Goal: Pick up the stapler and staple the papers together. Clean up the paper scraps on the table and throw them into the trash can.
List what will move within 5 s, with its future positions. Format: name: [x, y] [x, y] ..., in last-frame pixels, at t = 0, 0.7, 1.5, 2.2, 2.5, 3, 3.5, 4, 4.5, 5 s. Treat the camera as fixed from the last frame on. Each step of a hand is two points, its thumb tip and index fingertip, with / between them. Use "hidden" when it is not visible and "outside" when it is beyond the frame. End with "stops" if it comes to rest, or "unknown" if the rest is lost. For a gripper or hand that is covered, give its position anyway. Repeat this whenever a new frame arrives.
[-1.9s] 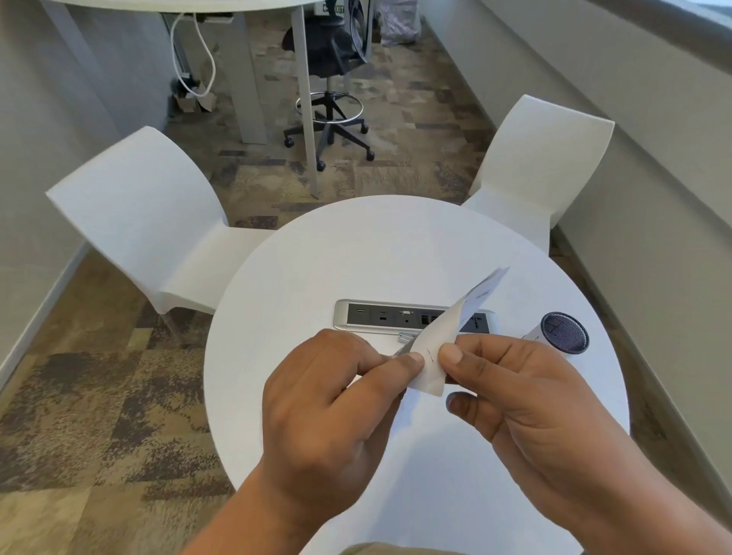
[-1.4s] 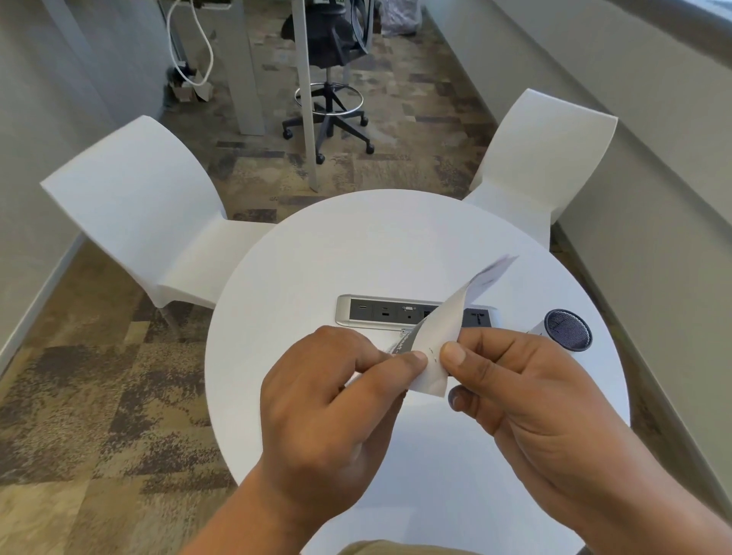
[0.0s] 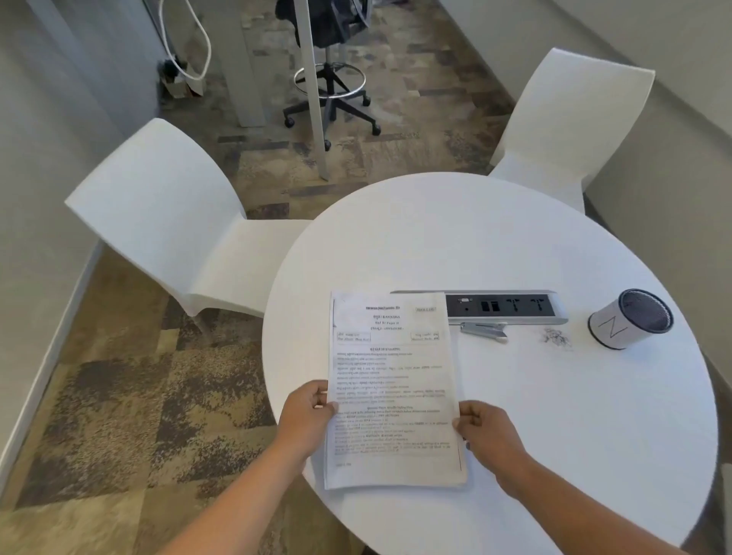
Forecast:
stack of printed papers: [392, 389] [385, 372] stops
small paper scraps: [555, 338] [555, 338] [555, 338] [555, 338] [555, 338] [555, 338] [578, 330] [604, 322] [636, 312] [658, 307]
left hand: [334, 404]/[343, 391] [351, 428]/[339, 382] [371, 421]/[348, 363] [490, 400]/[457, 350] [518, 439]/[467, 354] [522, 445]/[472, 356] [524, 446]/[473, 357] [523, 444]/[473, 356] [526, 446]/[473, 357] [530, 445]/[473, 356]
right hand: [461, 426]/[448, 426] [430, 439]/[434, 387] [439, 433]/[449, 379] [577, 439]/[580, 402] [590, 427]/[581, 400] [568, 349]/[563, 331] [551, 340]/[545, 345] [557, 343]/[551, 345] [643, 311]/[646, 309] [667, 298]/[663, 297]

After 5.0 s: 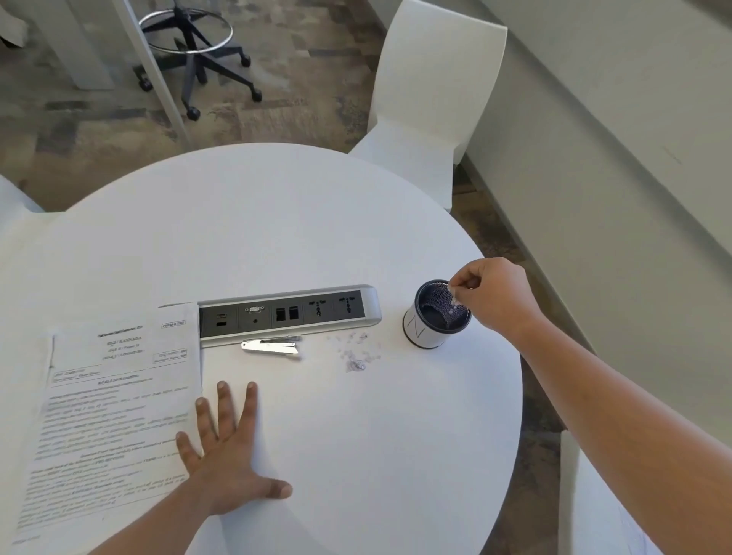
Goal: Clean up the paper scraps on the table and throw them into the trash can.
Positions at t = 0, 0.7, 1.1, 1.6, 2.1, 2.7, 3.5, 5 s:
small paper scraps: [454, 300] [459, 300] [355, 354] [355, 354] [355, 354] [344, 351] hidden hidden
right hand: [458, 290]/[452, 290] [474, 289]/[454, 289] [466, 289]/[452, 284] [454, 272]/[442, 270] [352, 362]/[376, 327] [331, 372]/[348, 331] [333, 383]/[348, 341] [355, 357]/[337, 340]

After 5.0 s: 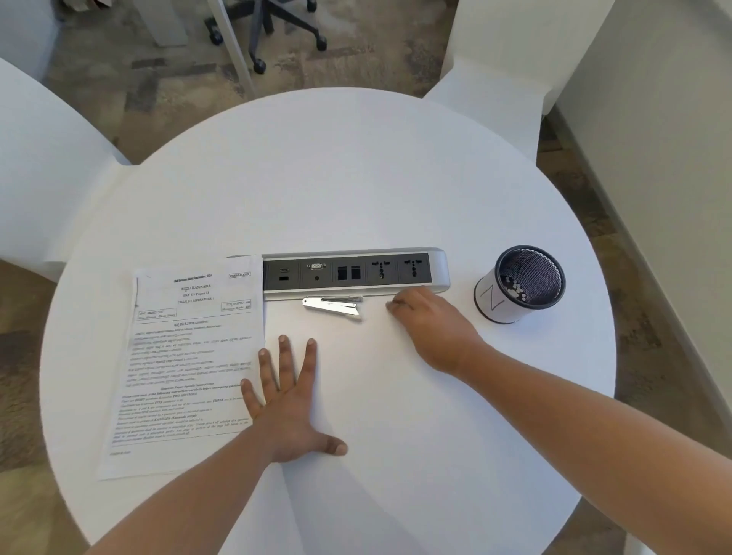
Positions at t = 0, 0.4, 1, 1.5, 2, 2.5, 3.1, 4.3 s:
small paper scraps: hidden [423, 333] [420, 334] [429, 337] [439, 340] [549, 263] [419, 347] [419, 346]
right hand: [420, 325]/[401, 305] [470, 341]/[452, 308] [424, 334]/[427, 330] [426, 347]/[416, 349] [437, 343]/[441, 339] [553, 262]/[555, 258] [564, 270]/[525, 268] [453, 357]/[437, 349]

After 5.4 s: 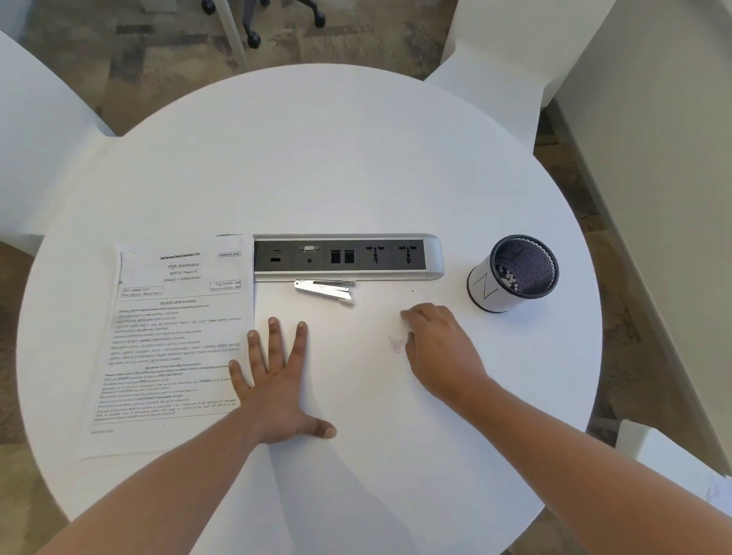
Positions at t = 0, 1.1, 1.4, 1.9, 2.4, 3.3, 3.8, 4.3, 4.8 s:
small paper scraps: [399, 342] hidden hidden [507, 278] stops
right hand: [419, 341]/[407, 328] [431, 367]/[420, 374] [428, 359]/[416, 363] [499, 285]/[501, 279] [554, 260]/[530, 252] [431, 376]/[410, 368] [421, 369]/[410, 355] [444, 379]/[431, 388] [447, 346]/[449, 338]

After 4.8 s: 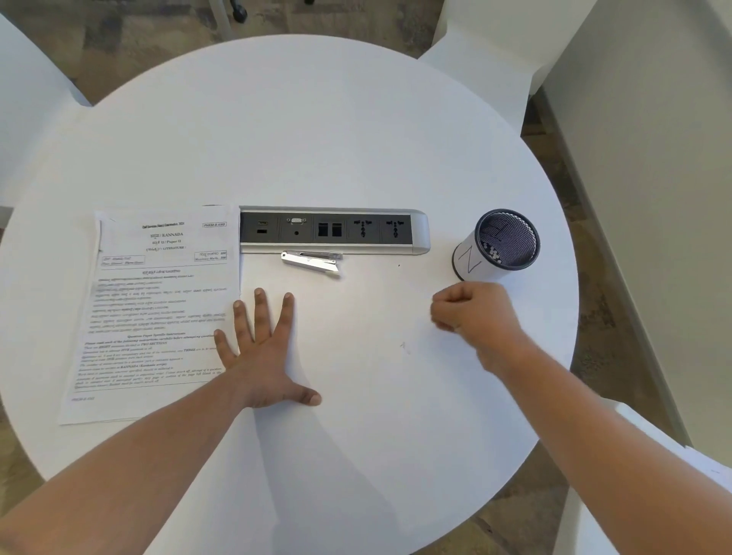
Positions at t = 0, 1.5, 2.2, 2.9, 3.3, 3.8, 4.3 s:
right hand: [432, 315]/[434, 307] [415, 346]/[404, 343] [415, 342]/[416, 343] [518, 249]/[523, 254] [525, 230]/[516, 234] [457, 285]/[445, 284] [411, 342]/[420, 348]

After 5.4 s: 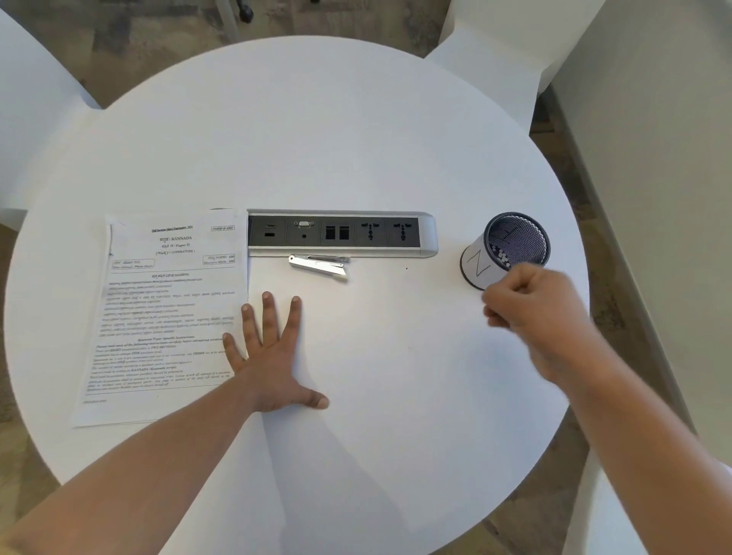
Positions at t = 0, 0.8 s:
right hand: [487, 300]/[498, 300] [540, 213]/[521, 210]

